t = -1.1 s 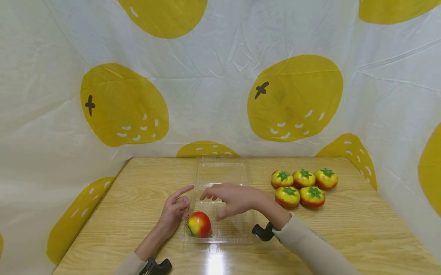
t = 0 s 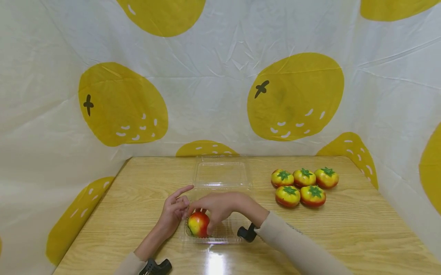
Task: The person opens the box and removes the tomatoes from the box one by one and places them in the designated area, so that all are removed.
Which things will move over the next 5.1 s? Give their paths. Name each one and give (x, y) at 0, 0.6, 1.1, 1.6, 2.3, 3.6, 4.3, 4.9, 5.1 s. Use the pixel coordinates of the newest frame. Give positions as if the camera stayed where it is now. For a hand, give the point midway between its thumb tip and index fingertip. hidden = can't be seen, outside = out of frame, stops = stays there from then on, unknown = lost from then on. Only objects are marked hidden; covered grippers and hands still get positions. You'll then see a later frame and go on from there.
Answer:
red and yellow tomato: (198, 225) (199, 224) (200, 225) (200, 224) (204, 218) (220, 207) (231, 202) (243, 200) (248, 198)
right hand: (201, 227) (201, 227) (202, 229) (203, 230) (207, 222) (220, 211) (231, 206) (243, 202) (248, 201)

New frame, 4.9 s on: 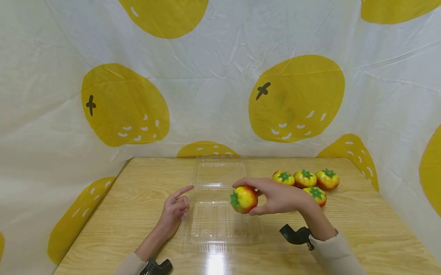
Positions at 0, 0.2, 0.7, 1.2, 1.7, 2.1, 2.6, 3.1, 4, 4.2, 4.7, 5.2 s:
red and yellow tomato: (244, 199) (249, 198) (261, 197) (274, 192) (284, 187) (292, 183) (304, 179) (316, 177) (333, 176) (338, 176) (343, 179) (345, 184)
right hand: (244, 202) (250, 201) (262, 199) (277, 194) (288, 188) (296, 186) (308, 181) (321, 178) (340, 175) (344, 175) (349, 179) (352, 183)

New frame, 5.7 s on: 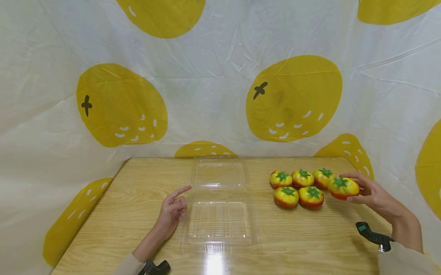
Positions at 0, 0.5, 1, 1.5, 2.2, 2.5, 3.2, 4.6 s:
red and yellow tomato: (343, 189) (342, 192) (339, 195) (337, 196) stops
right hand: (350, 188) (349, 190) (348, 194) (345, 195) stops

